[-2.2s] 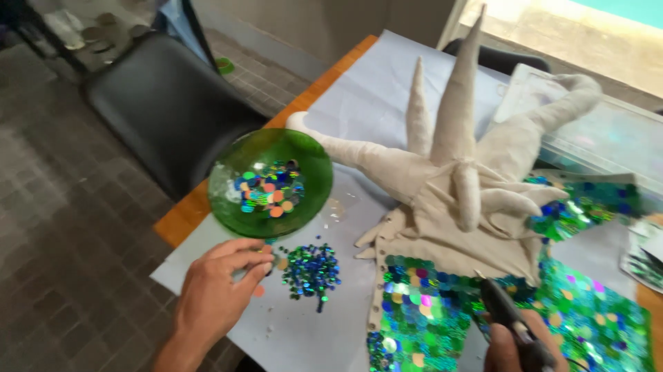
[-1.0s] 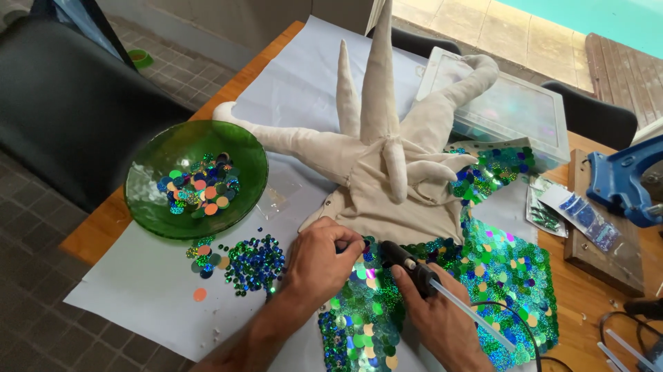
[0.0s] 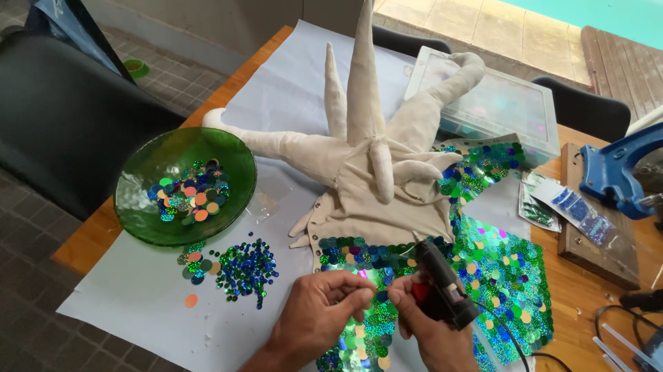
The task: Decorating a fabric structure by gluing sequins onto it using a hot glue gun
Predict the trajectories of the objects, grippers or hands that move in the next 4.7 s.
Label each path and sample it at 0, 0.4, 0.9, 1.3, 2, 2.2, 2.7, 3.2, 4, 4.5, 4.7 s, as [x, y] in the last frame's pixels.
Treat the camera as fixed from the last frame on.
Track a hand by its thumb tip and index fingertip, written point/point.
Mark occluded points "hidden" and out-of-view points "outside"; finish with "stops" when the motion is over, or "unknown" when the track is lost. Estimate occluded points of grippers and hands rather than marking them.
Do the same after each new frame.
black hot glue gun: [443, 283] [446, 282] [438, 291] [440, 289] [444, 287] [448, 288] [451, 289] [455, 293] [482, 300] [465, 294] [458, 291]
dark blue sequin: [373, 291] [383, 295] [387, 290] [390, 296] [369, 251] [369, 246] [370, 247] [369, 244] [369, 243] hidden hidden
left hand: [374, 297]/[377, 293] [382, 311]/[379, 292] [386, 290]/[385, 288] [389, 298]/[383, 299] [369, 259]/[366, 258] [370, 252]/[366, 250] [368, 254]/[362, 250] [367, 246]/[352, 256] [349, 273]/[372, 240] [235, 290]/[227, 290] [200, 274]/[200, 255]
right hand: [390, 292]/[406, 280] [394, 289]/[412, 280] [390, 298]/[411, 275] [394, 297]/[411, 273] [401, 290]/[417, 275] [407, 290]/[421, 278] [410, 290]/[418, 281] [414, 291]/[423, 286] [441, 287]/[459, 280] unknown

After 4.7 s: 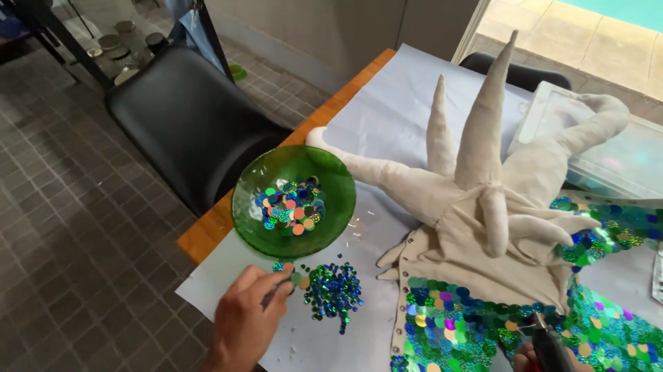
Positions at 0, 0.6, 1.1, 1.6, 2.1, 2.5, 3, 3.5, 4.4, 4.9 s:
black hot glue gun: outside [542, 363] [515, 340] [516, 340] [526, 346] [536, 355] [543, 361] [556, 364] [581, 370] [557, 364]
green sequin: hidden [299, 283] [441, 298] [467, 305] [470, 305] [480, 317] [476, 308] [474, 304] hidden hidden
left hand: [288, 288]/[290, 269] [293, 292]/[295, 281] [437, 309]/[435, 298] [465, 309]/[463, 310] [470, 316]/[465, 301] [476, 324]/[477, 315] [465, 301]/[453, 294] [466, 303]/[450, 290] [476, 308]/[458, 291] [290, 285]/[289, 282]

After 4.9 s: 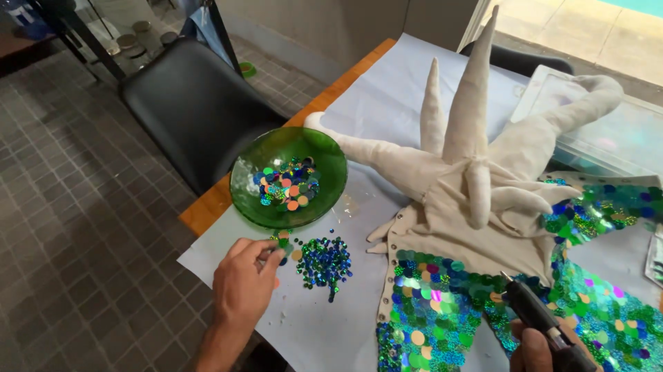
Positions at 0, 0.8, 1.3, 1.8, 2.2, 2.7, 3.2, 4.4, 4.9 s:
black hot glue gun: [532, 326] [502, 320] [502, 312] [503, 312] [519, 323] [548, 330] [574, 338] [553, 337] [558, 336]
dark green sequin: [280, 248] [370, 271] [449, 270] [457, 273] [462, 275] [478, 305] [493, 325] [485, 323] [463, 277]
left hand: [280, 251]/[280, 250] [366, 277]/[366, 273] [447, 278]/[442, 273] [454, 275]/[451, 273] [460, 278]/[445, 262] [472, 304]/[451, 287] [491, 334]/[490, 325] [486, 327]/[481, 331] [459, 277]/[453, 281]

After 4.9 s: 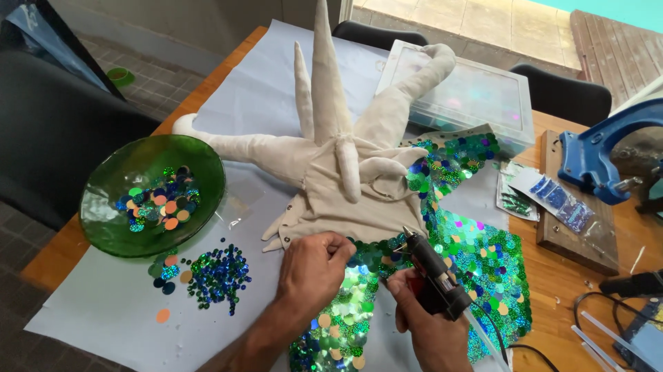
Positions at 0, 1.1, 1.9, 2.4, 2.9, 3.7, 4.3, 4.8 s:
black hot glue gun: [435, 275] [462, 282] hidden hidden [448, 273] [408, 270] [405, 268] [415, 271]
teal green sequin: hidden hidden hidden [169, 267] [158, 266] [358, 248] [361, 247] [368, 243]
left hand: [352, 247]/[350, 252] [344, 260]/[340, 260] [284, 283]/[272, 285] [172, 276]/[163, 271] [152, 281]/[146, 262] [355, 255]/[355, 256] [356, 250]/[333, 247] [364, 246]/[338, 246]
right hand: [393, 281]/[396, 280] [417, 276]/[423, 273] unknown

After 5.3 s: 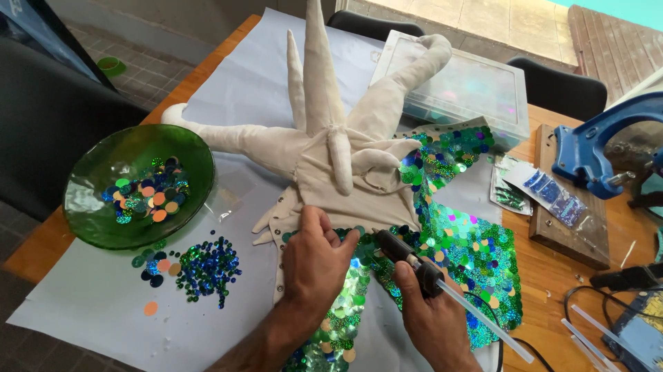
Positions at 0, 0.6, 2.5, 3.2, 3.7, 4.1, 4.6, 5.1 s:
black hot glue gun: [410, 262] [469, 279] hidden hidden hidden hidden [431, 262] [406, 260]
glittery blue sequin: hidden hidden hidden [143, 259] [141, 273] [223, 267] [333, 240] [354, 238]
left hand: [358, 234]/[328, 232] [330, 246]/[358, 230] [142, 271]/[145, 264] [142, 267]/[146, 262] [136, 274]/[139, 274] [217, 266]/[220, 264] [329, 246]/[324, 243] [352, 244]/[349, 247]
right hand: [403, 267]/[398, 279] [466, 284]/[438, 262] unknown

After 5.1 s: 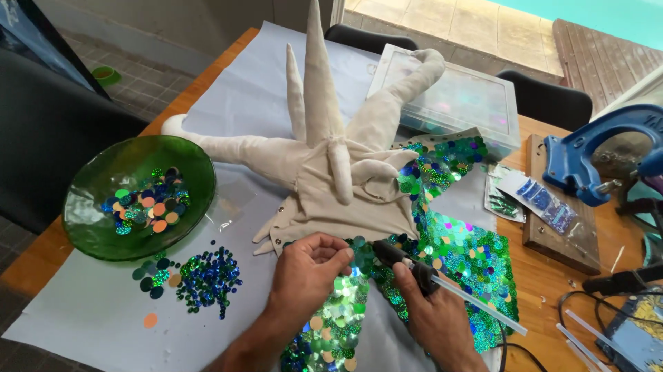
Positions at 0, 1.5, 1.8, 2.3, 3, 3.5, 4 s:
black hot glue gun: [406, 267] [417, 265] [422, 266] [436, 265] [481, 284] [505, 283] [446, 245]
glittery blue sequin: [355, 246] [367, 241] [368, 239] [368, 239] [371, 238] hidden hidden
left hand: [353, 252]/[350, 254] [367, 244]/[336, 249] [367, 243]/[336, 249] [363, 238]/[342, 256] [342, 271]/[356, 278] [336, 243]/[339, 235] [298, 236]/[269, 226]
right hand: [400, 265]/[397, 286] [407, 266]/[408, 284] [412, 268]/[416, 291] [428, 268]/[412, 275] [481, 293]/[462, 261] [454, 265]/[453, 262] [413, 253]/[439, 238]

